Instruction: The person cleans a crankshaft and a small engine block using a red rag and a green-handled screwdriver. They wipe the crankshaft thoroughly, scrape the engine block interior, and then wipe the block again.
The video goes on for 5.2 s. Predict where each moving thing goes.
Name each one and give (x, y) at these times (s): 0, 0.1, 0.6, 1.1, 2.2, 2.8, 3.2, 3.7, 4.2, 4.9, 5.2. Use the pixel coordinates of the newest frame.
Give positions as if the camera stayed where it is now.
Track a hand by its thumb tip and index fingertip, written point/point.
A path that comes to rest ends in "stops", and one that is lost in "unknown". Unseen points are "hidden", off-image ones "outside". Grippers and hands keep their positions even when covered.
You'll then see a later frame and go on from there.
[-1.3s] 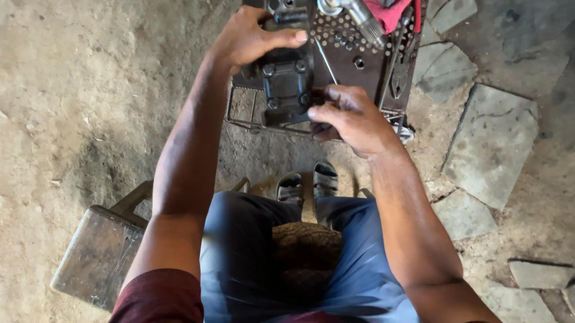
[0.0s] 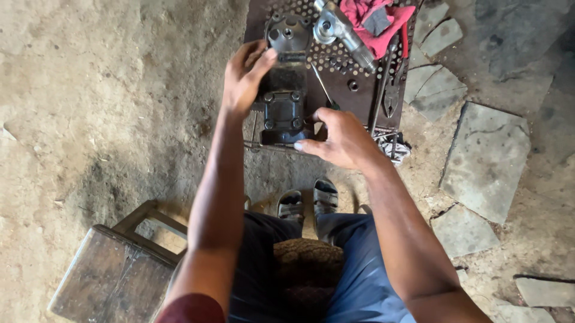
dark metal bolt: hidden hidden (389, 94) (285, 96) stops
left hand: (276, 59)/(266, 47) (259, 66)/(256, 53) (267, 103)/(268, 92) (271, 102)/(271, 92) (267, 110)/(270, 99) stops
right hand: (298, 148)/(312, 122) (302, 145)/(313, 118) (364, 84)/(367, 82) (296, 98)/(300, 91) (298, 102)/(301, 98) (297, 105)/(299, 97) (298, 106)/(303, 99) (298, 107)/(303, 99) (299, 107)/(301, 98) (302, 109)/(300, 98) (298, 107)/(302, 98)

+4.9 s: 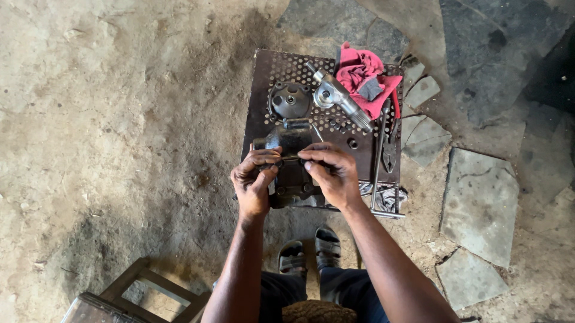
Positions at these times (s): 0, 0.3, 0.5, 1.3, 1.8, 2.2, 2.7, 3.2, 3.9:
dark metal bolt: (290, 158) (290, 158) (290, 157) (291, 158) (295, 154) (297, 146) (294, 153) stops
left hand: (274, 170)/(277, 161) (275, 170)/(277, 161) (275, 170)/(276, 161) (275, 169)/(277, 161) (284, 182)/(284, 169) outside outside outside (248, 173)/(256, 170)
right hand: (305, 166)/(304, 156) (301, 164)/(305, 156) (304, 166)/(303, 155) (300, 164)/(305, 156) (305, 164)/(302, 148) (305, 157)/(301, 137) (303, 164)/(297, 144) stops

